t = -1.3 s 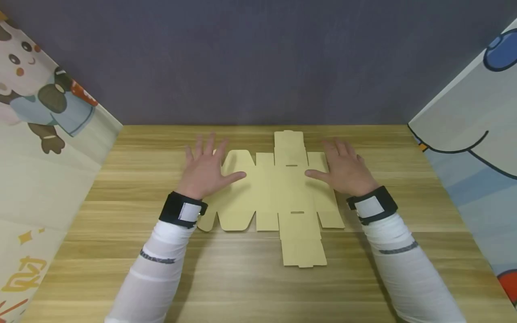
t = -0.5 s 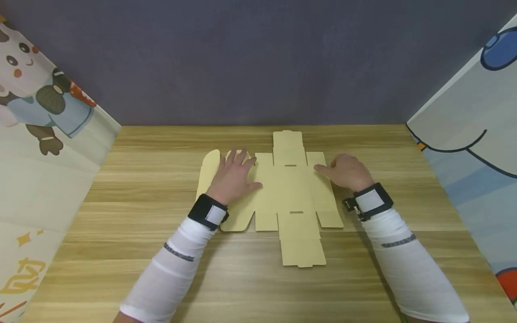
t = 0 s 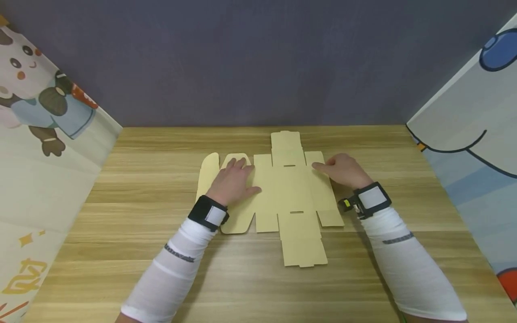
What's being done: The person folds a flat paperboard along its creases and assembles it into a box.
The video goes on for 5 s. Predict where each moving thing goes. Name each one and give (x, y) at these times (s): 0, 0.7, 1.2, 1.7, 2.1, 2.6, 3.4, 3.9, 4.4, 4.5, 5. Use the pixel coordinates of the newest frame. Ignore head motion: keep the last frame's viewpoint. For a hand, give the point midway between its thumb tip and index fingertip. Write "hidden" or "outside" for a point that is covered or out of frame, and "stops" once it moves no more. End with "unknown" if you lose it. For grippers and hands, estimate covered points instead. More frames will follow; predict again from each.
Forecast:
yellow paperboard box blank: (270, 192) (264, 190) (257, 193) (265, 192) (239, 171) (247, 178) (257, 179) (261, 177) (268, 184) (271, 183) (278, 185)
left hand: (259, 179) (254, 166) (288, 135) (298, 134) (300, 149) (303, 157) (246, 139) (251, 151) (255, 160) (254, 161) (256, 169)
right hand: (325, 170) (321, 164) (311, 160) (310, 160) (313, 157) (314, 156) (321, 154) (323, 150) (314, 140) (309, 136) (289, 137)

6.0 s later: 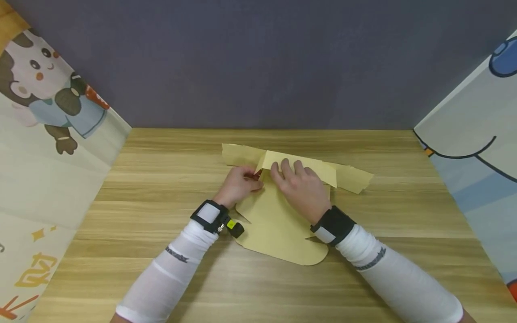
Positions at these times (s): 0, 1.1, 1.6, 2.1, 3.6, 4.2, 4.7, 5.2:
yellow paperboard box blank: (277, 197) (278, 199) (278, 197) (277, 193) (285, 192) (286, 192) (283, 194) (280, 196)
left hand: (264, 182) (232, 158) (234, 163) (248, 171) (261, 177) (271, 176) (266, 169) (268, 164)

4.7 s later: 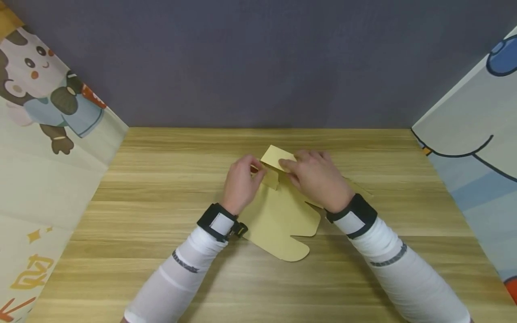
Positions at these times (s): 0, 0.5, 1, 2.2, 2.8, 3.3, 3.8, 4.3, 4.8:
yellow paperboard box blank: (283, 194) (279, 195) (274, 198) (278, 196) (279, 197) (282, 189) (292, 163) (294, 158) (288, 178)
left hand: (265, 168) (267, 164) (260, 165) (278, 163) (285, 168) (273, 162) (261, 144) (260, 149) (271, 154)
right hand: (287, 169) (281, 174) (277, 178) (283, 168) (282, 168) (291, 151) (315, 137) (316, 128) (288, 145)

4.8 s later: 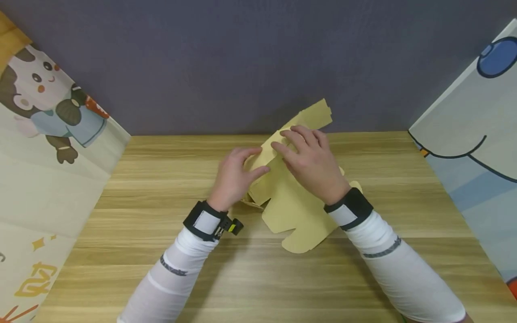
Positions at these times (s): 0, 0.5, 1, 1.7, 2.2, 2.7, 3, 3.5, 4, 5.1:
yellow paperboard box blank: (284, 181) (276, 191) (276, 207) (277, 192) (278, 194) (270, 195) (268, 196) (267, 196) (276, 190) (283, 176)
left hand: (268, 158) (271, 162) (235, 144) (239, 173) (252, 178) (252, 168) (251, 167) (251, 166) (266, 156) (249, 160)
right hand: (283, 149) (279, 168) (284, 165) (290, 158) (288, 164) (279, 171) (278, 171) (278, 171) (281, 158) (296, 149)

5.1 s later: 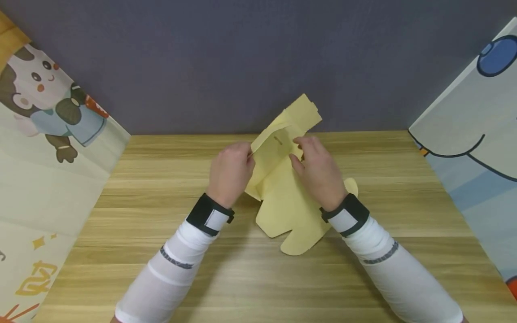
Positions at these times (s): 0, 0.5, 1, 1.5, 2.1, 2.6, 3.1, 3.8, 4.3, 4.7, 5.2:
yellow paperboard box blank: (283, 175) (287, 172) (290, 173) (288, 174) (285, 183) (283, 189) (283, 189) (290, 174) (285, 176) (285, 188) (287, 196)
left hand: (249, 159) (247, 166) (255, 175) (252, 175) (253, 176) (254, 176) (252, 176) (250, 177) stops
right hand: (296, 148) (302, 143) (295, 142) (288, 153) (272, 138) (270, 155) (267, 145) (284, 116) (280, 147) (281, 162) (277, 171)

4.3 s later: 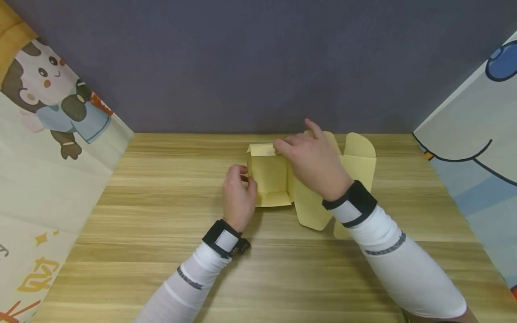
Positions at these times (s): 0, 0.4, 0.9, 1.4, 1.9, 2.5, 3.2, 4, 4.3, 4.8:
yellow paperboard box blank: (291, 178) (291, 189) (292, 197) (294, 182) (298, 182) (298, 183) (298, 183) (292, 181) (289, 183) (283, 168)
left hand: (250, 174) (253, 174) (253, 174) (261, 172) (266, 174) (267, 175) (267, 175) (268, 155) (272, 149) (257, 149)
right hand: (287, 148) (288, 163) (284, 172) (286, 150) (294, 145) (297, 146) (294, 144) (292, 147) (286, 148) (288, 152)

